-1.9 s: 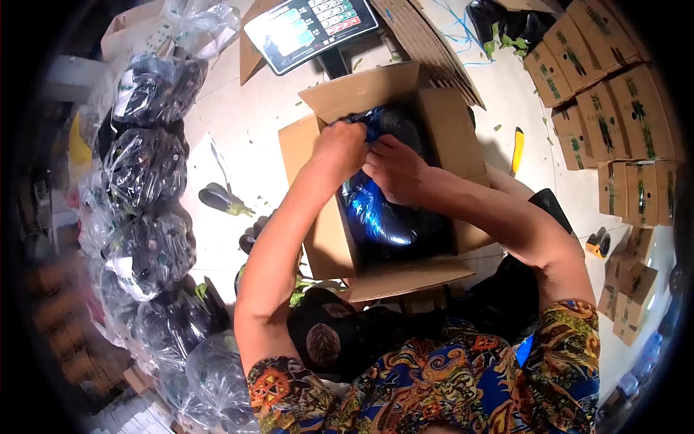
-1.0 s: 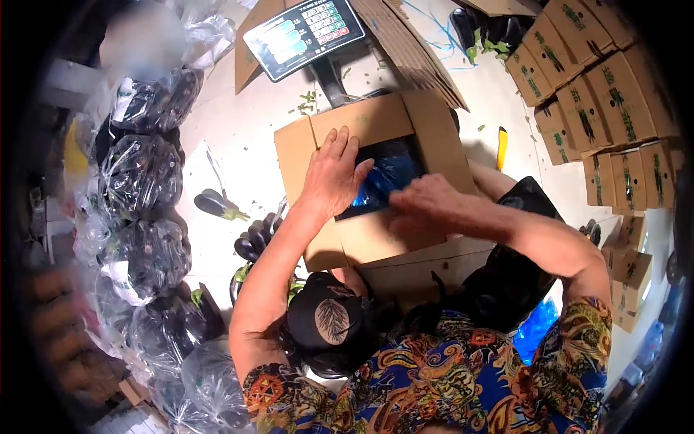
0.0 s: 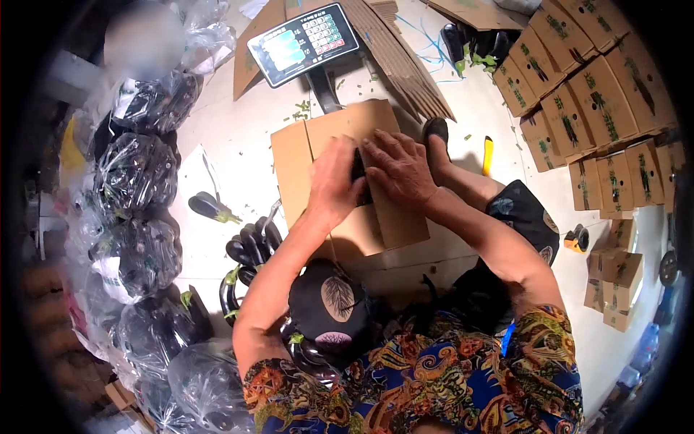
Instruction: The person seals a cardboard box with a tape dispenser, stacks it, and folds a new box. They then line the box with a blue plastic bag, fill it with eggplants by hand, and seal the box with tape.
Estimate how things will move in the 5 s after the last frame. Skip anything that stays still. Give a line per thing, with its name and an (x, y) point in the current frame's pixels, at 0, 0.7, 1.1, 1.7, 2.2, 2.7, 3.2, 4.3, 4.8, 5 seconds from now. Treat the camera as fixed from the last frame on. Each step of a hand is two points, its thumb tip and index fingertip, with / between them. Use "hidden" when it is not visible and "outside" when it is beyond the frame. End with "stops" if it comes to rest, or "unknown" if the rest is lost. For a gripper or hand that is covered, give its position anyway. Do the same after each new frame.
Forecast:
filled cardboard box: (352, 182) (368, 184) (371, 186) (378, 188) (379, 180) (380, 183) (368, 182) stops
yellow tape dispenser: hidden hidden hidden hidden (499, 256) (501, 251) (512, 154) (362, 164) (378, 165) (382, 164)
left hand: (370, 178)/(353, 141) (358, 152)/(344, 119) (353, 138)/(342, 108) (365, 133)/(354, 111) (359, 122)/(351, 110) (360, 120)/(349, 106) (509, 182)/(507, 143) (286, 167)/(298, 179) (273, 190)/(281, 201) (292, 187)/(299, 195)
right hand: (370, 171)/(371, 142) (368, 125)/(364, 104) (364, 126)/(359, 111) (387, 118)/(388, 104) (494, 249)/(504, 234) (498, 260)/(505, 262) (539, 178)/(520, 158) (389, 181)/(380, 146) (405, 177)/(389, 141) (406, 177)/(390, 142)

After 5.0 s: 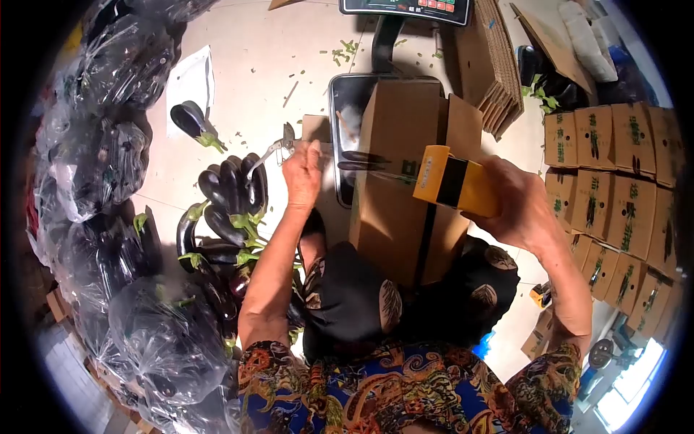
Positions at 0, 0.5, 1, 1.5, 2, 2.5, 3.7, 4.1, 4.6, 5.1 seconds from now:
filled cardboard box: (410, 179) (410, 179) (414, 184) (412, 193) (415, 188) (387, 185) (368, 165) (369, 165) (378, 171) (389, 176)
yellow tape dispenser: (455, 182) (456, 187) (454, 188) (454, 187) (502, 211) (476, 203) (434, 180) (462, 204) (447, 209) (414, 166)
left hand: (315, 142)/(318, 155) (357, 168)/(351, 163) (436, 112)/(431, 81) (448, 105)/(439, 101) (450, 108)/(439, 104) (357, 149)/(357, 144) (343, 109)/(332, 106) (346, 106)/(329, 115) (356, 112)/(356, 129) (343, 103)/(364, 117)
right hand: (476, 213)/(481, 166) (469, 218)/(482, 167) (478, 207)/(486, 176) (479, 209)/(486, 174) (512, 227)/(519, 199) (481, 211)/(490, 190) (457, 206)/(465, 173) (478, 220)/(481, 193) (452, 219)/(463, 195) (447, 190)/(451, 162)

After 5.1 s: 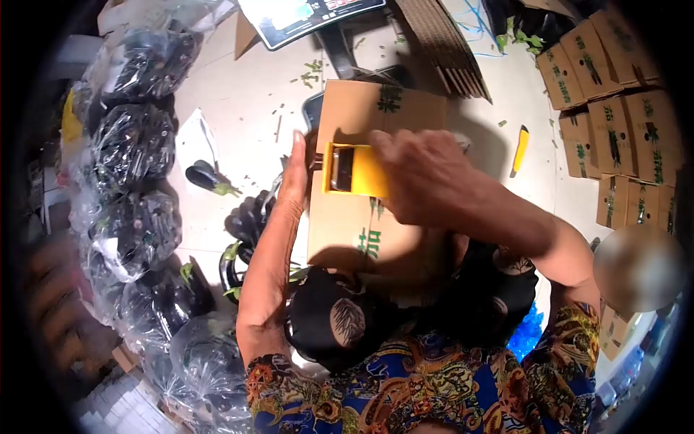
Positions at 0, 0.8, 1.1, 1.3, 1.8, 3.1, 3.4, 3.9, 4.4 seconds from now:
filled cardboard box: (374, 179) (351, 175) (348, 176) (346, 175) (353, 176) (416, 208) (378, 165) (397, 173) (396, 176)
yellow tape dispenser: (356, 170) (459, 191) (479, 199) (483, 201) (429, 176) (497, 183) (483, 178) (504, 176) (439, 161)
left hand: (296, 132)/(328, 133) (318, 118)/(311, 126) (316, 118)/(310, 127) (317, 117)/(311, 126) (322, 117)/(317, 116) (335, 201)/(350, 201) (273, 150)/(281, 147) (300, 125)/(325, 129) (340, 138)/(391, 148)
right hand: (396, 183)/(389, 154) (474, 206)/(482, 183) (482, 211)/(494, 191) (490, 214)/(498, 200) (445, 194)/(446, 179) (494, 183)/(497, 156) (493, 191)/(476, 153) (513, 188)/(503, 152) (437, 208)/(448, 152)

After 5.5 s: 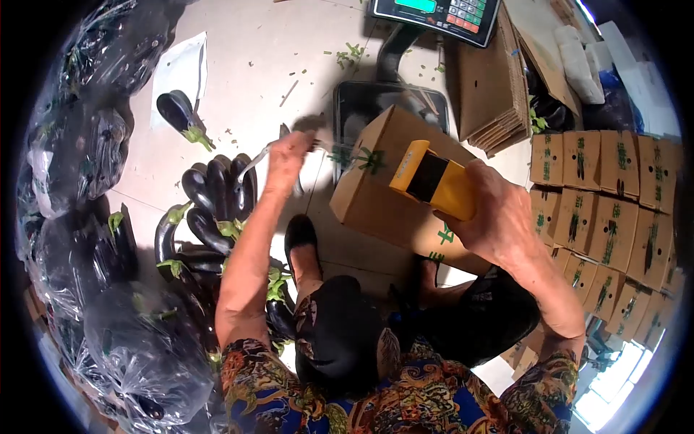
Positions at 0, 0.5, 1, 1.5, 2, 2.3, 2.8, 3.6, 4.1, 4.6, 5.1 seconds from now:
filled cardboard box: (410, 193) (410, 193) (407, 193) (417, 195) (445, 203) (448, 204) (451, 205) (437, 209) (422, 208) (465, 193) (615, 273)
yellow tape dispenser: (434, 181) (445, 184) (456, 190) (428, 183) (505, 245) (497, 240) (478, 241) (469, 237) stops
left hand: (308, 133)/(310, 149) (339, 158)/(332, 159) (364, 131)/(360, 120) (403, 139)/(407, 117) (407, 120)/(388, 96) (408, 116)/(385, 95) (419, 116)/(388, 99) (418, 118)/(422, 129) (396, 136)/(403, 147) (432, 139)/(434, 150) (623, 214)/(603, 216)
right hand: (451, 211)/(470, 179) (448, 208)/(465, 178) (454, 213)/(470, 179) (461, 218)/(476, 182) (520, 261)/(532, 241) (511, 255)/(523, 236) (480, 252)/(496, 243) (470, 216)/(467, 203) (461, 213)/(448, 203) (499, 226)/(484, 218) (608, 336)/(616, 315)

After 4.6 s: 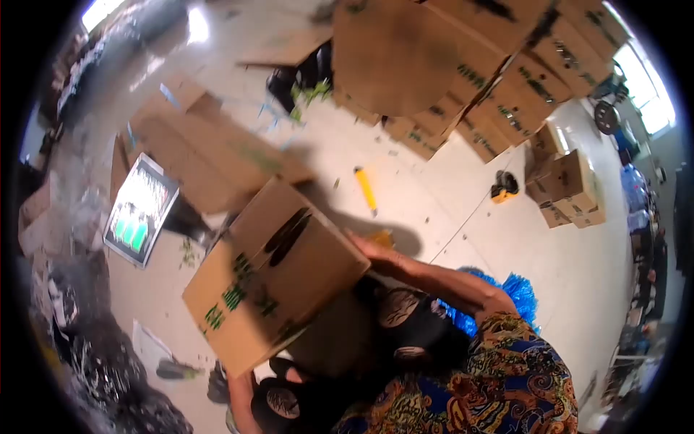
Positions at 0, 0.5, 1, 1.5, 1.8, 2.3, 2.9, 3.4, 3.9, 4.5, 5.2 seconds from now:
filled cardboard box: (273, 277) (373, 172) hidden outside outside outside hidden hidden hidden hidden hidden
empty folding cardboard box: (244, 152) (244, 152) (244, 152) (244, 152) (244, 152) (244, 152) (244, 152) (249, 140) (298, 121) (236, 188) (274, 278)
left hand: (198, 311)/(222, 295) (196, 239)/(255, 209) outside unknown
right hand: (344, 235)/(343, 234) (525, 211)/(507, 160) unknown

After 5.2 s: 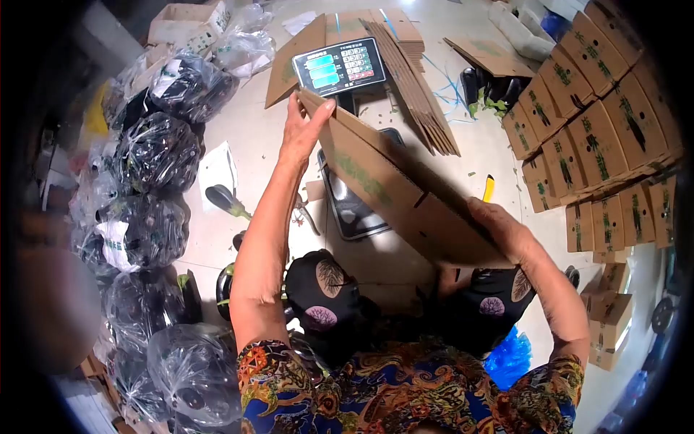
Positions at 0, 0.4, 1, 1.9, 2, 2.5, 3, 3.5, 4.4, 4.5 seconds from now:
yellow tape dispenser: (469, 229) (469, 229) (469, 229) (469, 229) (469, 229) (469, 229) (469, 229) (469, 229) (532, 179) (522, 162)
empty folding cardboard box: (401, 190) (396, 204) (402, 186) (393, 201) (393, 201) (402, 192) (395, 200) (383, 204) (389, 212) (393, 209)
left hand: (330, 104)/(299, 92) (313, 150)/(298, 151) (357, 189)/(341, 178) (323, 141)/(339, 141) (293, 138)/(320, 133) (351, 129)/(332, 120) (368, 128)/(366, 121) (367, 132)/(365, 128) stops
right hand: (467, 209)/(453, 212) (462, 170)/(459, 168) (422, 135)/(426, 133) (385, 204)/(370, 173) (383, 200)/(370, 172) (440, 159)/(443, 133) (410, 222)/(411, 173) (494, 196)/(498, 191) (523, 190)/(529, 165) (508, 184)/(519, 146)

